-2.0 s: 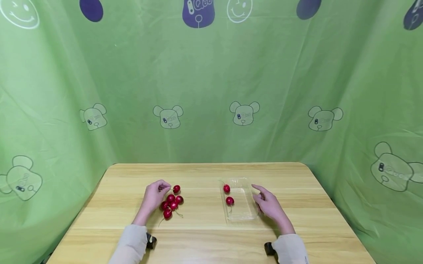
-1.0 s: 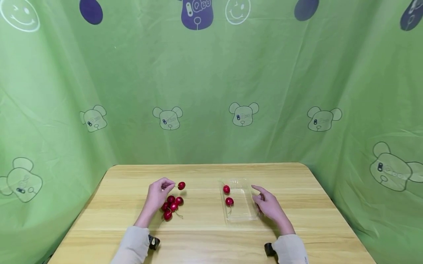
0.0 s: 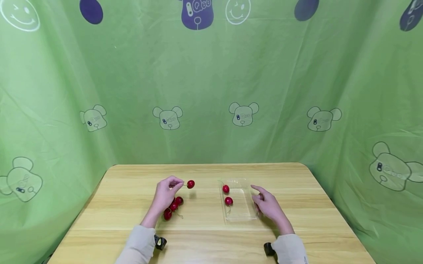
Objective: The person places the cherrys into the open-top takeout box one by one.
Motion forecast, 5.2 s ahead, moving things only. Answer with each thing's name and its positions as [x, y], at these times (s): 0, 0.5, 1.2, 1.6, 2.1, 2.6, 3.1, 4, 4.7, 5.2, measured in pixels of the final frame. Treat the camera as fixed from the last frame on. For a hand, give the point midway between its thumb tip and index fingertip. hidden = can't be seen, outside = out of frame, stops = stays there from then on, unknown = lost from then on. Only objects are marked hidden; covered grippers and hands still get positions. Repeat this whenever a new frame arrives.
red cherry with stem: [190, 184] [197, 185] [212, 188] [217, 188] [220, 189] [222, 189] [223, 189] [225, 191] [224, 193] [225, 194]
left hand: [194, 182] [201, 183] [215, 185] [220, 185] [224, 186] [225, 185] [227, 185] [228, 188] [231, 188] [232, 190]

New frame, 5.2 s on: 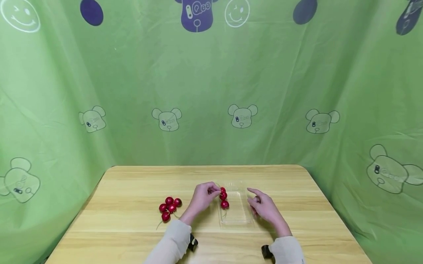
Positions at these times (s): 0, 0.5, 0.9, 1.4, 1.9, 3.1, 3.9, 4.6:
left hand: [231, 191] [231, 192] [231, 191] [231, 192] [230, 192] [229, 190] [218, 187] [188, 194]

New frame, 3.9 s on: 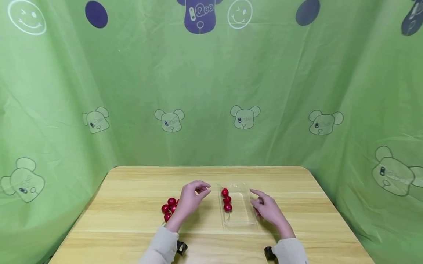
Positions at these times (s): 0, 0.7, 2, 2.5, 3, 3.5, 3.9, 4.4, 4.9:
left hand: [220, 188] [190, 194] [172, 224] [171, 225] [170, 224] [171, 222] [170, 224] [170, 223] [171, 219]

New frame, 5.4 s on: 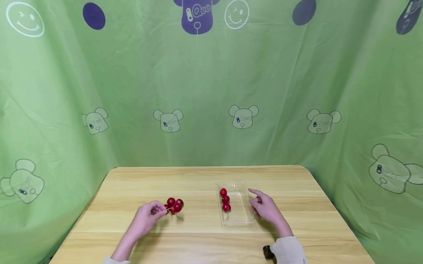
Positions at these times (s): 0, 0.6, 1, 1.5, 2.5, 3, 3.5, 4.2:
red cherry with stem: [177, 208] [182, 205] [183, 204] [187, 201] [197, 200] [203, 200] [211, 201] [220, 206]
left hand: [177, 210] [180, 206] [183, 205] [187, 203] [197, 200] [203, 199] [211, 200] [221, 203]

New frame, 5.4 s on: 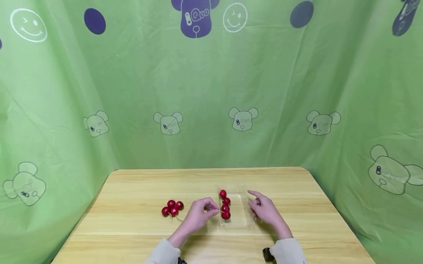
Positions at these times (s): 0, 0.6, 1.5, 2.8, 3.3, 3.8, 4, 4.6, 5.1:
left hand: [229, 209] [229, 209] [229, 210] [208, 213] [192, 219] [193, 223] [193, 223] [190, 218] [188, 211]

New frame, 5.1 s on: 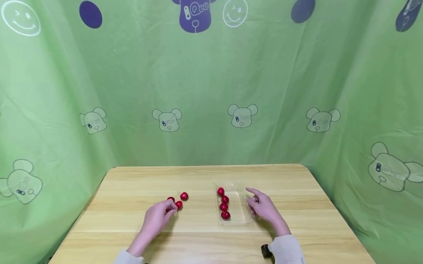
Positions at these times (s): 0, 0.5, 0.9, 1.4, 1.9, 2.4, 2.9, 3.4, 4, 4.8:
red cherry with stem: [178, 205] [181, 202] [183, 202] [185, 199] [186, 195] [187, 192] [190, 190] [194, 188] [204, 182] [216, 183]
left hand: [187, 209] [188, 206] [188, 205] [189, 203] [190, 200] [191, 197] [193, 194] [199, 191] [208, 184] [221, 184]

